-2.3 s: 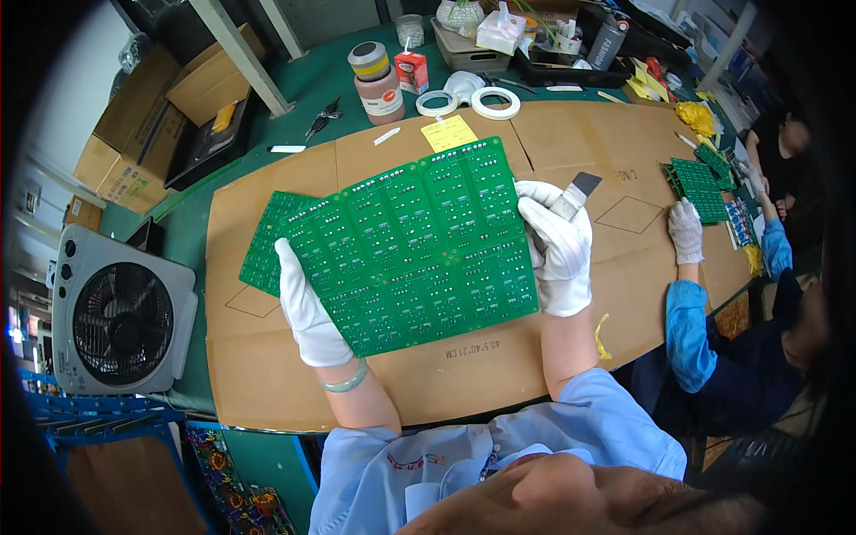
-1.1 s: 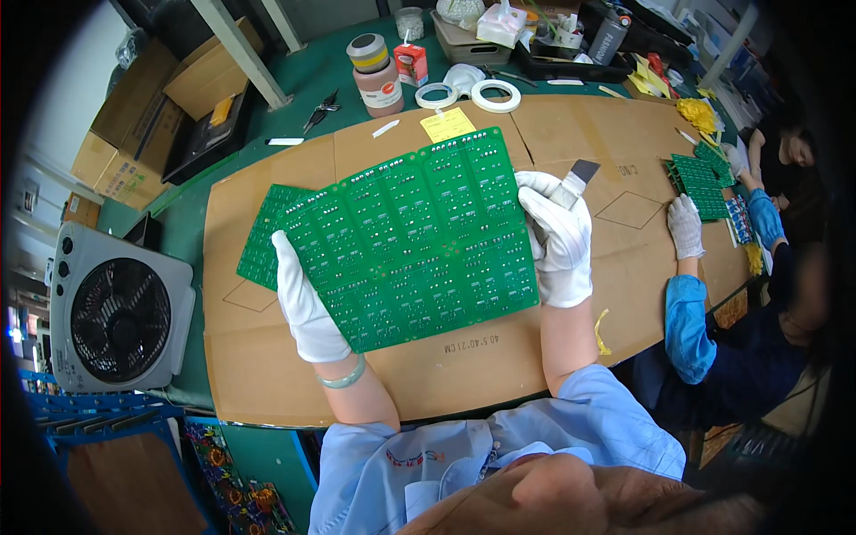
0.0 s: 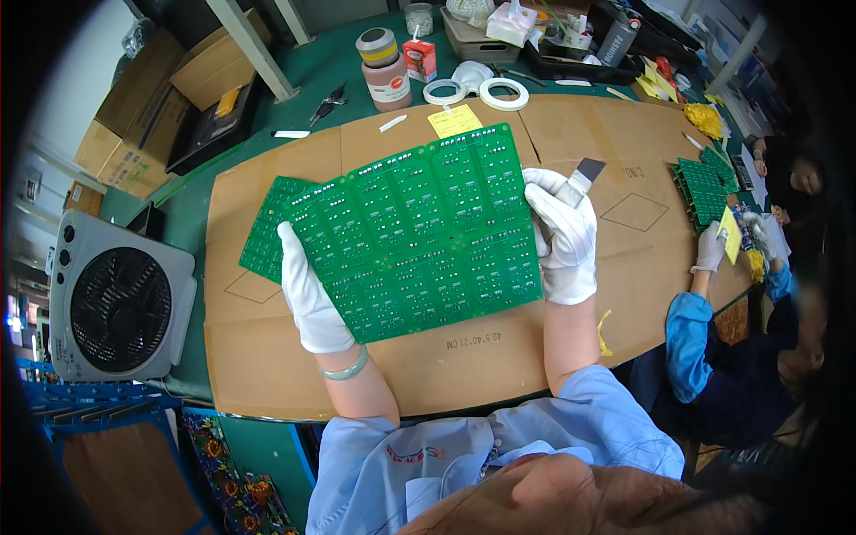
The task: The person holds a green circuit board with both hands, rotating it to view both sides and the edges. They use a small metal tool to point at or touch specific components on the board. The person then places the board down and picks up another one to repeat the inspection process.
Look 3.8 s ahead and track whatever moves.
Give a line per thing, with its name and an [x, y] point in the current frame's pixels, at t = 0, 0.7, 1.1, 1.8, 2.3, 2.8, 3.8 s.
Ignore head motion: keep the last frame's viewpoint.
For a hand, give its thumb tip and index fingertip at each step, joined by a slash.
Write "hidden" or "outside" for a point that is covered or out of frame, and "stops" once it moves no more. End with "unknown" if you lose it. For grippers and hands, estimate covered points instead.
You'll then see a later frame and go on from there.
large green circuit board panel: [421, 237] [403, 242] [404, 241] [405, 241] [415, 244] [418, 246] [433, 256]
left hand: [284, 229]/[317, 196] [261, 268]/[281, 221] [264, 262]/[293, 213] [263, 254]/[295, 212] [276, 238]/[307, 205] [277, 239]/[312, 206] [287, 242]/[329, 205]
right hand: [533, 188]/[519, 176] [520, 206]/[511, 188] [519, 199]/[512, 181] [518, 196]/[511, 178] [526, 196]/[517, 179] [533, 189]/[524, 175] [545, 175]/[523, 169]

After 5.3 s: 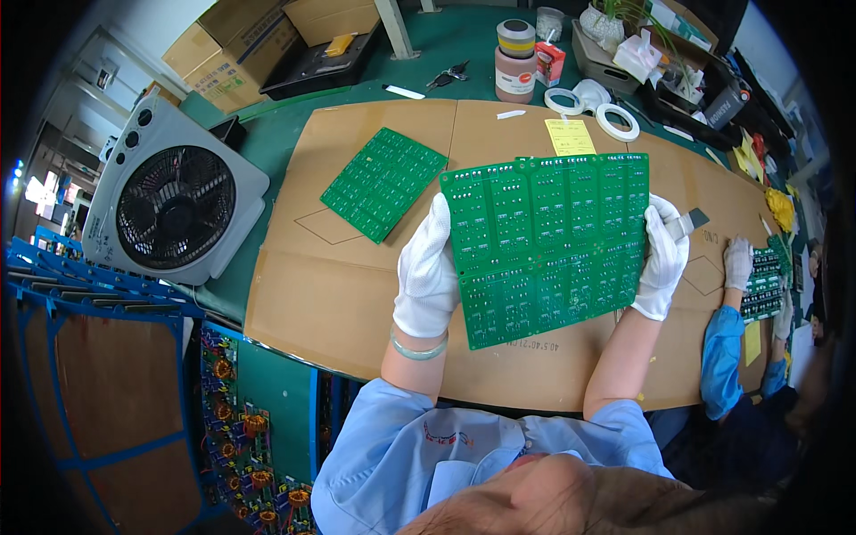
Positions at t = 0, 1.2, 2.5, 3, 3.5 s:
large green circuit board panel: [554, 250] [554, 242] [536, 233] stops
small flat brush with metal ferrule: [686, 223] [683, 245] [678, 254] [676, 256] [671, 260]
left hand: [431, 203]/[468, 182] [418, 218]/[461, 186] [390, 201]/[432, 169] [389, 197]/[428, 166] [384, 209]/[421, 178]
right hand: [651, 210]/[646, 195] [651, 215]/[652, 194] [642, 224]/[639, 200] [639, 228]/[634, 203] [632, 230]/[630, 206]

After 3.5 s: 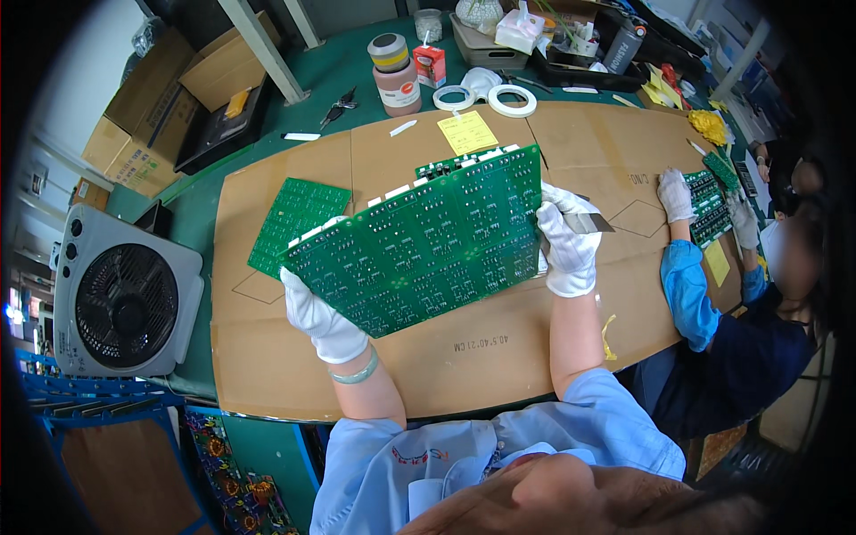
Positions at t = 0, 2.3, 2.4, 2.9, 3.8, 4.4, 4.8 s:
large green circuit board panel: [424, 247] [433, 240] [432, 241] [440, 238] [437, 219] stops
small flat brush with metal ferrule: [586, 223] [583, 194] [583, 193] [576, 185] [604, 198] [593, 197] [595, 204]
left hand: [284, 268]/[306, 230] [301, 228]/[340, 192] unknown
right hand: [534, 208]/[527, 184] [538, 184]/[525, 164] [538, 182]/[521, 165] [531, 182]/[518, 165] [551, 179]/[546, 151] stops

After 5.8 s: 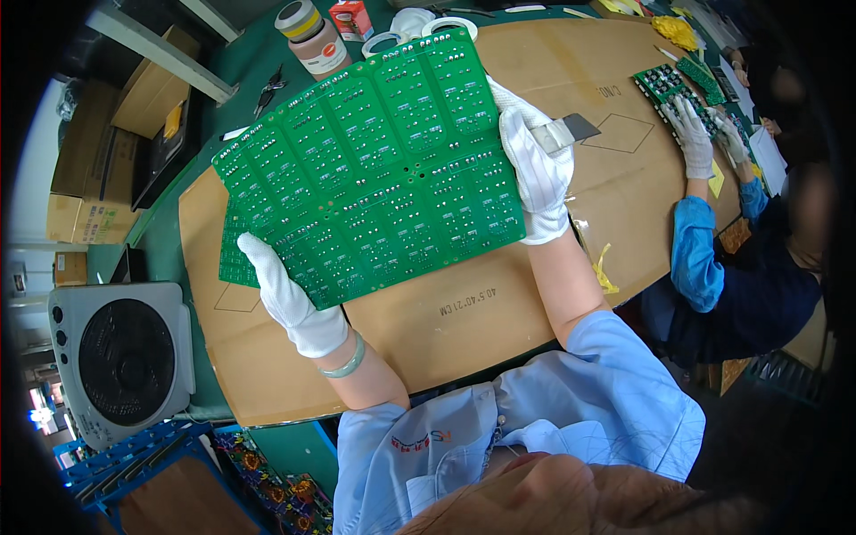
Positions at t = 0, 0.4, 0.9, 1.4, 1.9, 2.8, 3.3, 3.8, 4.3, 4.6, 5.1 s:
small flat brush with metal ferrule: [562, 132] [559, 131] [556, 128] [557, 119] [563, 111] [544, 99] [522, 90] [526, 90] [533, 94] stops
left hand: [243, 243]/[272, 194] [243, 243]/[271, 195] [242, 242]/[270, 196] [244, 240]/[270, 193] [244, 238]/[277, 188] [265, 236]/[282, 197] [294, 230]/[269, 202] [275, 235]/[281, 201] [263, 238]/[292, 196] [264, 242]/[286, 198] [256, 241]/[288, 196]
right hand: [505, 110]/[479, 82] [503, 108]/[480, 79] [498, 107]/[477, 81] [500, 103]/[475, 77] [512, 94]/[488, 73] [497, 101]/[474, 84] [485, 104]/[466, 93] [488, 102]/[467, 91] unknown

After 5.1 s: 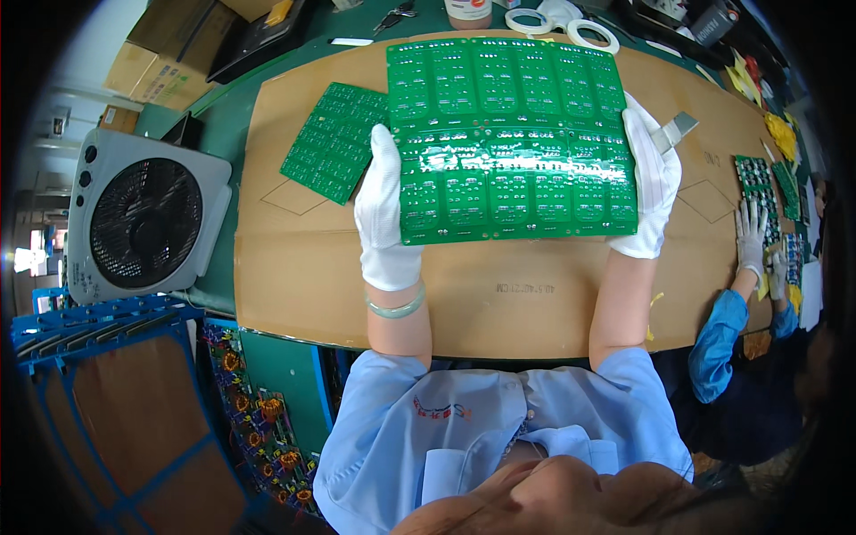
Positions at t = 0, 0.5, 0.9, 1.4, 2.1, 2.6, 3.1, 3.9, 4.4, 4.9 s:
large green circuit board panel: [512, 131] [508, 129] [507, 125] [510, 126] [513, 135] [511, 140] [522, 139] [521, 144] [517, 147] [512, 151]
small flat brush with metal ferrule: [673, 131] [658, 122] [657, 123] [667, 136] [675, 147] [678, 153] [683, 157] [686, 165] [690, 175] [684, 176]
left hand: [375, 138]/[423, 110] [374, 139]/[437, 116] [407, 160]/[420, 123] [356, 140]/[435, 113] [357, 144]/[421, 108] [349, 151]/[414, 109] [366, 153]/[420, 112] [367, 155]/[411, 115] [364, 159]/[396, 120] [366, 167]/[392, 126]
right hand: [632, 118]/[618, 98] [620, 112]/[606, 97] [617, 110]/[605, 92] [630, 113]/[616, 92] [640, 118]/[628, 93] [639, 121]/[631, 94] [646, 121]/[638, 94] [649, 126]/[644, 96] [655, 133]/[648, 99] [649, 134]/[646, 101]

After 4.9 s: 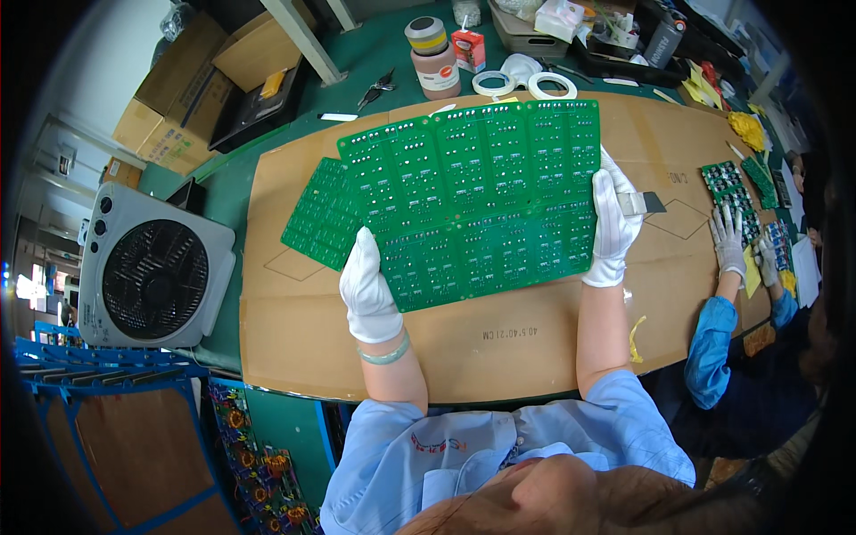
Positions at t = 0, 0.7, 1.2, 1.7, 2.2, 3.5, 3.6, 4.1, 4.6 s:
large green circuit board panel: [479, 210] [479, 211] [472, 204] [471, 204] [472, 203] [455, 207] [459, 207] [445, 192] [464, 193]
small flat brush with metal ferrule: [638, 203] [641, 212] [637, 212] [631, 214] [632, 217] [626, 219] [627, 220] [597, 182] [613, 168]
left hand: [358, 232]/[378, 196] [355, 239]/[372, 203] [347, 229]/[368, 196] [339, 221]/[362, 192] [341, 218]/[366, 190] unknown
right hand: [600, 174]/[596, 144] [598, 181]/[598, 151] [591, 184]/[587, 154] [585, 189]/[579, 158] [585, 192]/[576, 162] [576, 199]/[571, 163] [576, 199]/[571, 163] [606, 158]/[592, 141] [582, 163]/[575, 160]

